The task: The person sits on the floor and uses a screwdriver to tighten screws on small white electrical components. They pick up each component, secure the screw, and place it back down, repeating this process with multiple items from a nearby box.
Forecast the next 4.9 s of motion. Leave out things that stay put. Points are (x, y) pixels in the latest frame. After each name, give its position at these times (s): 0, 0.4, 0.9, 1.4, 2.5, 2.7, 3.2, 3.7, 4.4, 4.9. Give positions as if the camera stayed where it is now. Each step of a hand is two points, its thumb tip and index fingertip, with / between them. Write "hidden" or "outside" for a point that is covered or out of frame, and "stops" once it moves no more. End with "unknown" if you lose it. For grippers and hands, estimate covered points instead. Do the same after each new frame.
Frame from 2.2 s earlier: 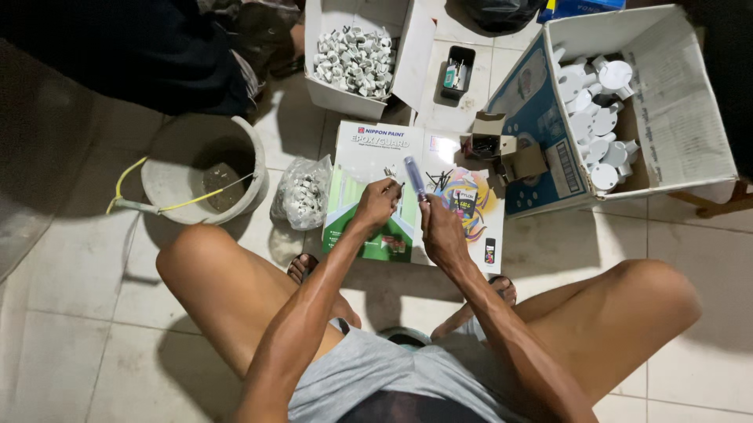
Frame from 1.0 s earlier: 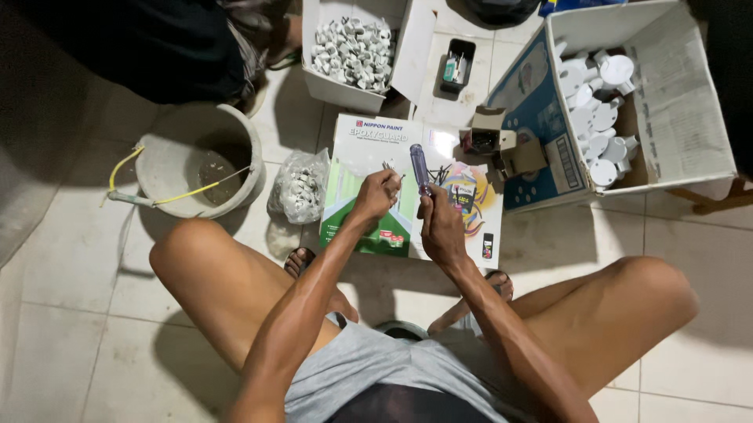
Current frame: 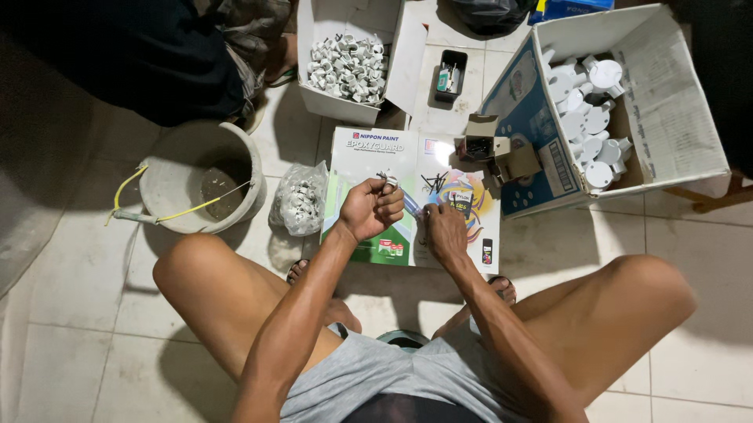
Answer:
blue-handled screwdriver: (424, 216) (417, 214) (411, 198) (407, 204) (411, 217) (411, 224) stops
white cable clip: (389, 183) (395, 191) (388, 192) (385, 189) (396, 200) (402, 205) hidden hidden hidden hidden
left hand: (384, 181)/(386, 190) (392, 187)/(397, 191) (388, 191)/(395, 198) (387, 190)/(393, 199) (392, 191)/(400, 199) (400, 201)/(403, 206) (363, 202)/(365, 205) (369, 209)/(370, 205) (383, 222)/(382, 209) (379, 215)/(379, 209)
right hand: (422, 217)/(427, 210) (422, 222)/(424, 218) (414, 213)/(415, 204) (411, 219)/(412, 209) (413, 203)/(411, 195) (401, 205)/(402, 196) (375, 128)/(383, 134) (454, 181)/(457, 180) (454, 206)/(457, 199) (429, 207)/(428, 203)

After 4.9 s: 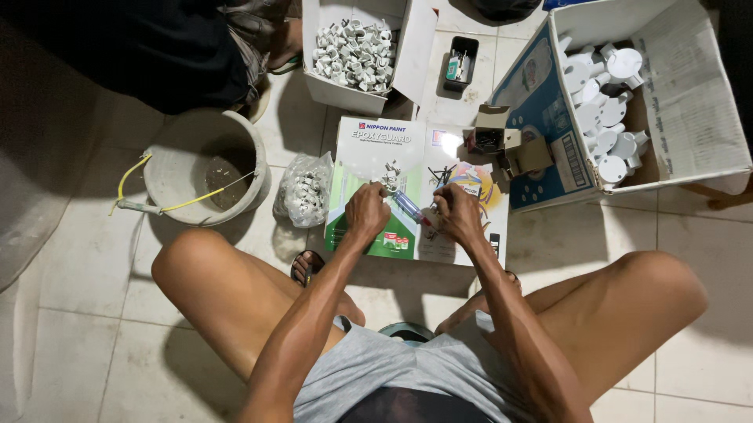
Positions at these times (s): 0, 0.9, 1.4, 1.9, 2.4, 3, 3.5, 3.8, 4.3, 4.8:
blue-handled screwdriver: (418, 216) (418, 216) (418, 216) (418, 216) (418, 216) (418, 216) (418, 216) (418, 216) (420, 213) (426, 188)
white cable clip: (384, 192) (407, 192) (410, 191) (411, 192) (411, 189) (409, 191) (409, 193) (408, 193) (402, 191) (396, 183)
black screw: hidden (415, 193) (417, 191) (416, 192) (416, 186) (413, 189) (413, 191) (411, 190) (407, 185) (402, 180)
left hand: (384, 205)/(384, 199) (406, 189)/(407, 182) (404, 190)/(407, 170) (413, 196)/(408, 189) (415, 195)/(418, 194) (412, 195)/(416, 199) (407, 192)/(415, 197) (407, 193)/(414, 199) (404, 182)/(407, 191) (399, 181)/(405, 190)
right hand: (435, 198)/(434, 194) (418, 193)/(417, 189) (421, 190)/(420, 186) (420, 193)/(417, 188) (424, 182)/(424, 176) (418, 189)/(417, 186) (416, 192)/(414, 191) (413, 191)/(414, 191) (427, 224)/(429, 214) (426, 201)/(427, 191)

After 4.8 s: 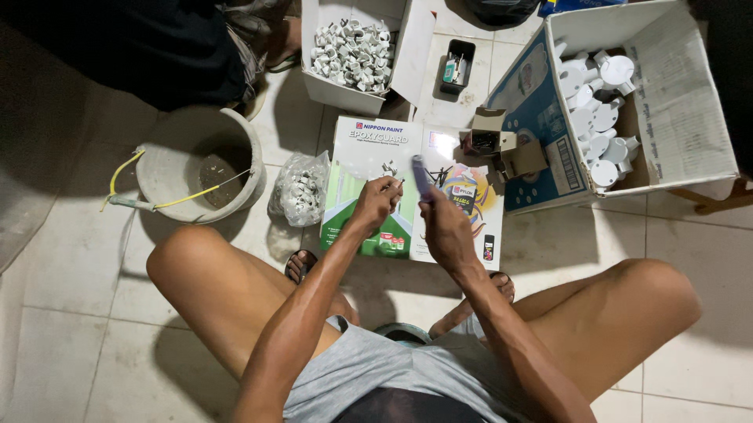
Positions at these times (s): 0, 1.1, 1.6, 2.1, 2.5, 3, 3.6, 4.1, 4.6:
left hand: (397, 183)/(403, 193) (397, 190)/(401, 196) (396, 189)/(401, 193) (398, 186)/(403, 192) (393, 190)/(398, 195) (394, 187)/(399, 195) (381, 170)/(382, 179) (389, 182)/(395, 192) (387, 179)/(394, 187)
right hand: (425, 203)/(426, 193) (418, 207)/(420, 201) (414, 212)/(417, 208) (426, 206)/(424, 198) (420, 206)/(423, 202) (419, 207)/(418, 208) (422, 207)/(427, 210) (420, 205)/(419, 200) (431, 204)/(425, 200)

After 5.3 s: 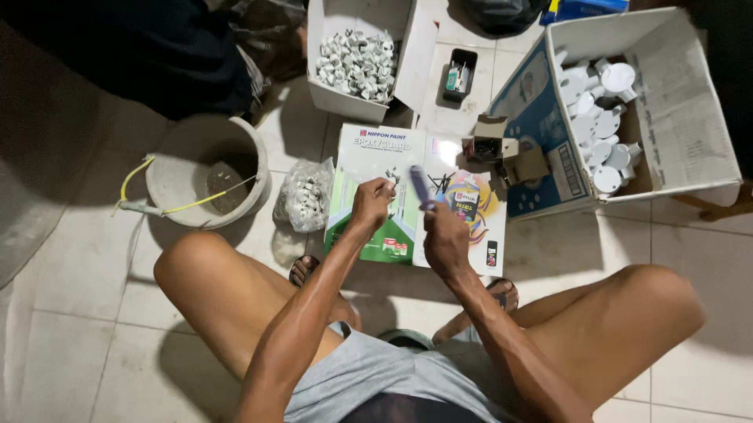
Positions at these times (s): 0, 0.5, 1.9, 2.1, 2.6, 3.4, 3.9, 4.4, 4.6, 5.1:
blue-handled screwdriver: (425, 199) (428, 188) (409, 200) (415, 196) stops
white cable clip: hidden hidden hidden hidden hidden hidden hidden (395, 203) (397, 199) (413, 202)
black screw: hidden hidden hidden hidden hidden hidden hidden (451, 205) (445, 201) (426, 199)
left hand: (389, 185)/(397, 193) (391, 183)/(397, 189) (372, 191)/(370, 194) (364, 196)/(363, 198) (379, 202)/(382, 198) (391, 215)/(391, 206) (394, 224)/(396, 215) (400, 208)/(400, 200) (402, 209)/(403, 197) (412, 208)/(414, 190)
right hand: (428, 214)/(424, 218) (429, 201)/(428, 208) (406, 223)/(413, 223) (392, 187)/(398, 199) (433, 171)/(429, 167) (447, 203)/(448, 199) (462, 210)/(465, 207) (457, 205)/(454, 202) (447, 201)/(444, 196) (431, 202)/(428, 198)

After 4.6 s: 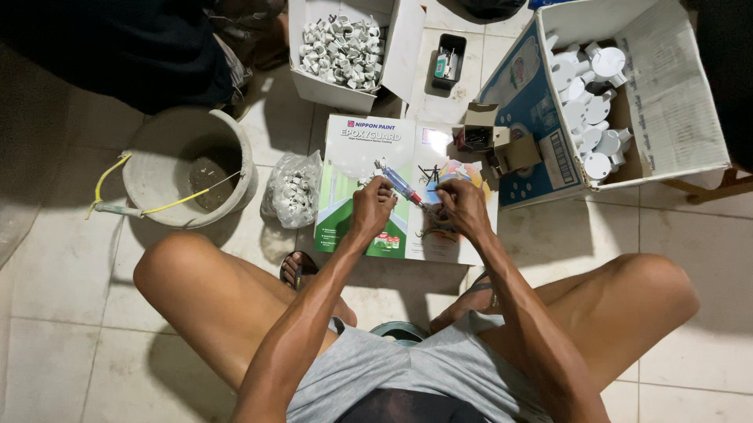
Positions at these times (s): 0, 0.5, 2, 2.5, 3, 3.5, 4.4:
white cable clip: (387, 192) (404, 194) (409, 196) (404, 198) (406, 198) (401, 201) (383, 189)
black screw: (437, 192) (417, 191) (415, 194) (409, 197) hidden hidden hidden
left hand: (393, 201)/(393, 189) (403, 200)/(405, 182) (406, 189)/(408, 194) (408, 203)/(408, 192) (404, 197)/(401, 190) (404, 204)/(407, 210) (386, 189)/(392, 199)
right hand: (439, 192)/(436, 187) (422, 194)/(419, 190) (421, 196)/(418, 190) (412, 199)/(408, 193) (407, 198)/(407, 186) (403, 205)/(406, 194) (422, 212)/(424, 208)

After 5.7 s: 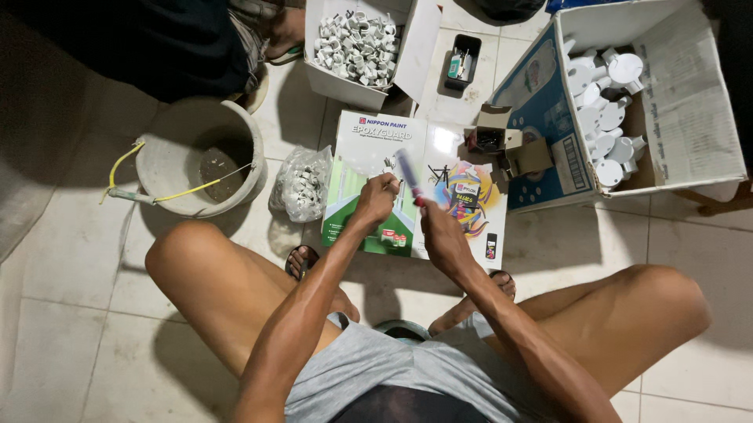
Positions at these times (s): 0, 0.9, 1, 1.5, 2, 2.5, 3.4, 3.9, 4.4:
blue-handled screwdriver: (415, 190) (417, 191) (410, 192) (417, 187) (425, 180) (427, 204) (408, 207) stops
left hand: (394, 184)/(399, 194) (395, 183)/(401, 192) (396, 188)/(400, 194) (394, 180)/(397, 189) (388, 170)/(389, 179) (384, 168)/(392, 173) (366, 193)/(366, 189) (371, 204)/(370, 197) (379, 210)/(380, 200)
right hand: (422, 213)/(419, 206) (423, 211)/(416, 206) (422, 212)/(416, 211) (424, 208)/(418, 203) (435, 201)/(426, 203) (432, 217)/(435, 217) (404, 218)/(412, 214) (389, 89)/(403, 90) (460, 205)/(465, 200)

